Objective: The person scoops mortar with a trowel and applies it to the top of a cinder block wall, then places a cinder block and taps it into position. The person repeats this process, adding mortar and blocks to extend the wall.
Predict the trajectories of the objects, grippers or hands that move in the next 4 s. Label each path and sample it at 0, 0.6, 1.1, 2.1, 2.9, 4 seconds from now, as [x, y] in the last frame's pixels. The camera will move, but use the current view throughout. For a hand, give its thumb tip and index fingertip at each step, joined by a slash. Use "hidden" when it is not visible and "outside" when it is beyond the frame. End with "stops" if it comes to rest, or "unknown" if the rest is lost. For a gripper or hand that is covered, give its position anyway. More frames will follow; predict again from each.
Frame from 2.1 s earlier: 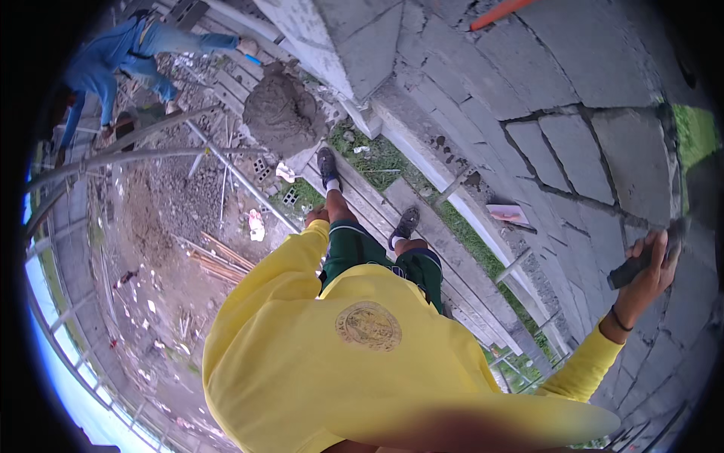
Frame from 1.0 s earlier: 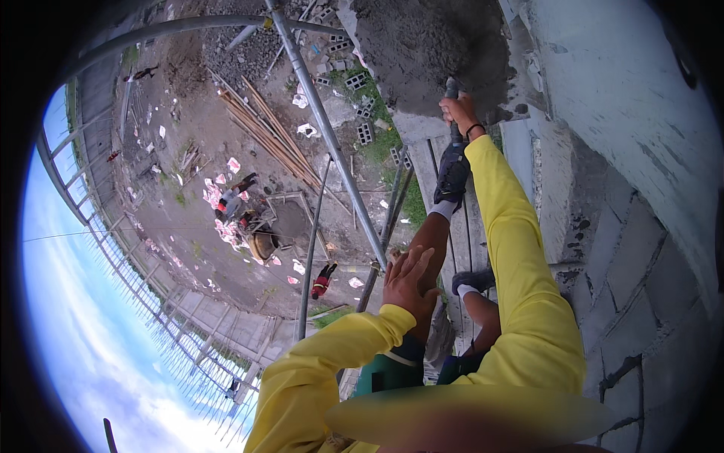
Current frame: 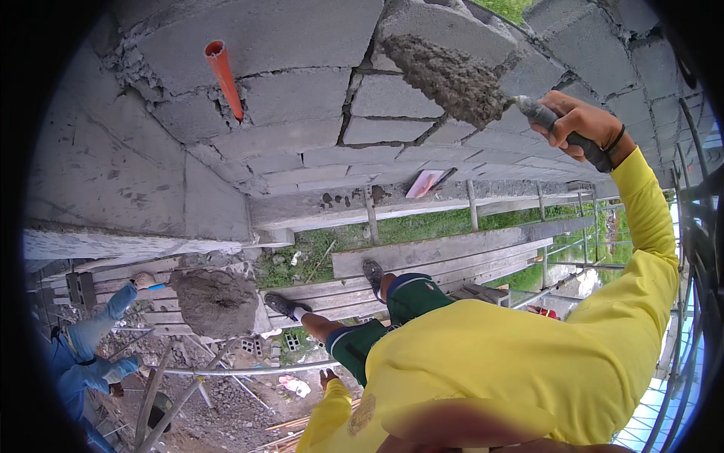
steel trowel with dark handle: [503, 102] [539, 58] [562, 28] [511, 34] [354, 250] [237, 282]
left hand: [329, 364]/[319, 365] [322, 365]/[314, 361] [320, 367]/[315, 362] [312, 368]/[303, 360] [313, 356]/[312, 352] [311, 333]/[295, 336]
right hand: [559, 139]/[555, 130] [536, 1]/outside [550, 20]/[546, 24] [485, 4]/outside [367, 268]/[379, 268] [251, 280]/[247, 276]

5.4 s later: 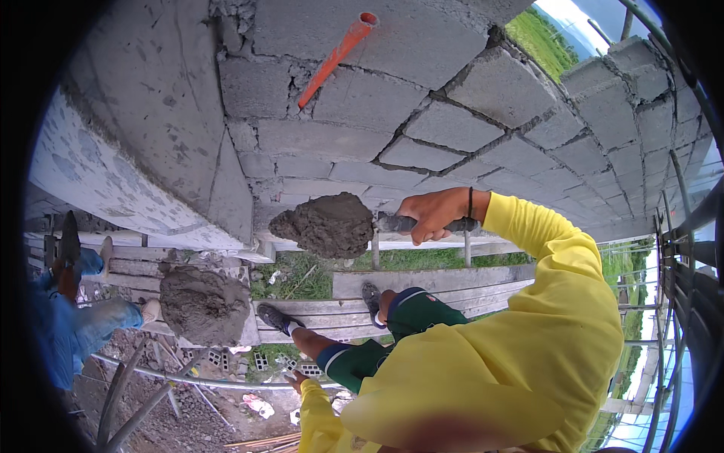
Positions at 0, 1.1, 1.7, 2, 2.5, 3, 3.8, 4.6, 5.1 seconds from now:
steel trowel with dark handle: [373, 223] [588, 97] [567, 114] [582, 119] [588, 116] [572, 97] [551, 88] [226, 270] [181, 267]
left hand: [291, 368]/[279, 376] [293, 368]/[296, 370] [303, 362]/[304, 363] [304, 360]/[304, 361] [305, 358]/[303, 359] [310, 356]/[306, 356] [327, 363]/[317, 358] [326, 332]/[298, 333] [295, 340]/[275, 338]
right hand: [423, 242]/[422, 234] [584, 103]/[590, 94] [569, 145]/[575, 139] [589, 143]/[594, 137] [593, 139]/[598, 132] [573, 123]/[577, 112] [559, 114]/[564, 100] [240, 277]/[248, 272] [197, 270]/[195, 264]

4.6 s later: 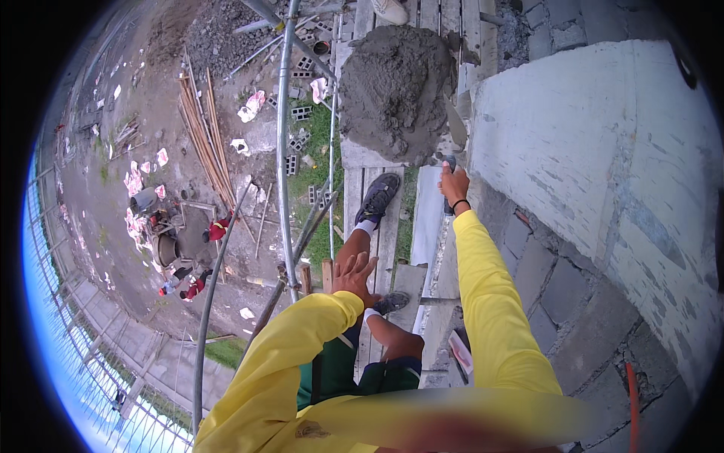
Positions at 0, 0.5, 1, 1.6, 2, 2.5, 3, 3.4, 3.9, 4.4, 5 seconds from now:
steel trowel with dark handle: [454, 142] [452, 65] [447, 135] [430, 132] [502, 394] outside outside outside hidden hidden [320, 379]
left hand: [377, 299]/[373, 257] [376, 279]/[374, 239] [370, 275]/[373, 235] [365, 283]/[372, 246] [352, 250]/[342, 227] [317, 273]/[313, 260] [336, 270]/[334, 257] [338, 270]/[337, 257] [339, 231]/[341, 216] [415, 199]/[415, 186] [441, 318]/[438, 304]
right hand: [444, 162]/[447, 172] [447, 88]/[454, 86] [439, 154]/[443, 153] [419, 159]/[425, 156] [472, 426]/[479, 415] outside outside outside unknown

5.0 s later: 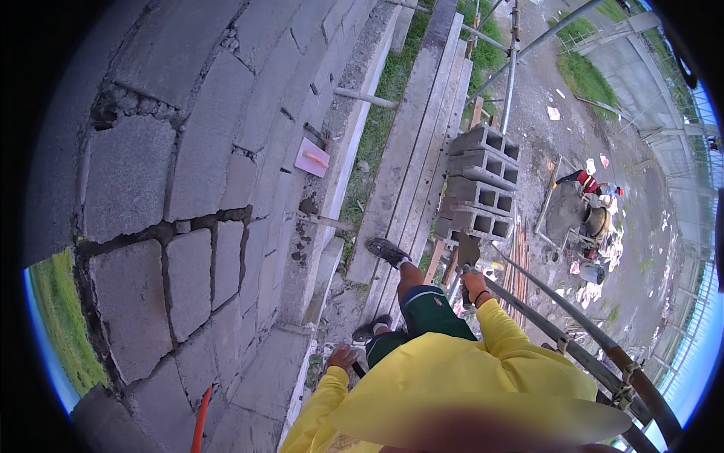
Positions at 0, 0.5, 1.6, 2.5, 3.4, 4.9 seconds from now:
steel trowel with dark handle: [467, 260] [460, 218] [471, 169] [528, 123] [518, 1] outside
left hand: [343, 351]/[343, 342] [352, 316]/[349, 305] [341, 277]/[343, 279] [309, 111]/[301, 118] outside outside
right hand: [460, 272]/[461, 277] [458, 228]/[461, 232] [469, 186]/[467, 188] [523, 129]/[523, 130] [521, 6]/[520, 8] outside

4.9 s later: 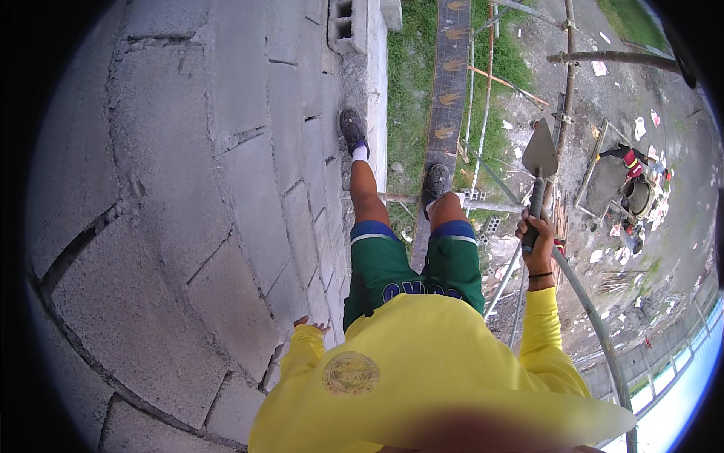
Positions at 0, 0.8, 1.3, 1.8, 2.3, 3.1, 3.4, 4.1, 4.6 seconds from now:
steel trowel with dark handle: [540, 172] [457, 75] [454, 28] [486, 40] [482, 45] [533, 141] [375, 314] [368, 365] [310, 391]
small half cinder block: hidden hidden outside outside outside outside outside outside [474, 65]
left hand: [299, 312]/[304, 315] [360, 96]/[360, 87] [335, 21]/[334, 21] outside outside outside outside outside [451, 37]/[448, 22]
right hand: [530, 218]/[529, 209] [464, 110]/[457, 112] [443, 53]/[442, 52] [466, 45]/[465, 49] [467, 47]/[461, 51] [507, 143]/[497, 135] [345, 294]/[339, 298] [346, 335]/[338, 332] [285, 370]/[280, 377]

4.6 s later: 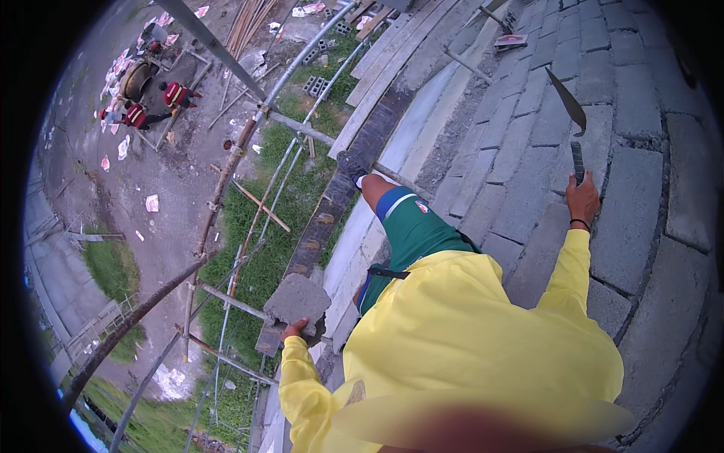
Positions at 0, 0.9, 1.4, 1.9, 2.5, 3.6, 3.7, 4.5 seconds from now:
steel trowel with dark handle: [578, 130] [559, 167] [547, 148] [534, 62] [540, 14] outside stops
small half cinder block: [297, 304] [277, 123] [324, 71] outside outside outside stops
left hand: [304, 318]/[300, 323] [268, 146]/[241, 163] [321, 84]/[302, 103] outside outside outside stops
right hand: [573, 174]/[585, 171] [571, 206]/[579, 198] [574, 184]/[578, 184] [551, 74]/[555, 78] [539, 10]/[541, 14] outside stops

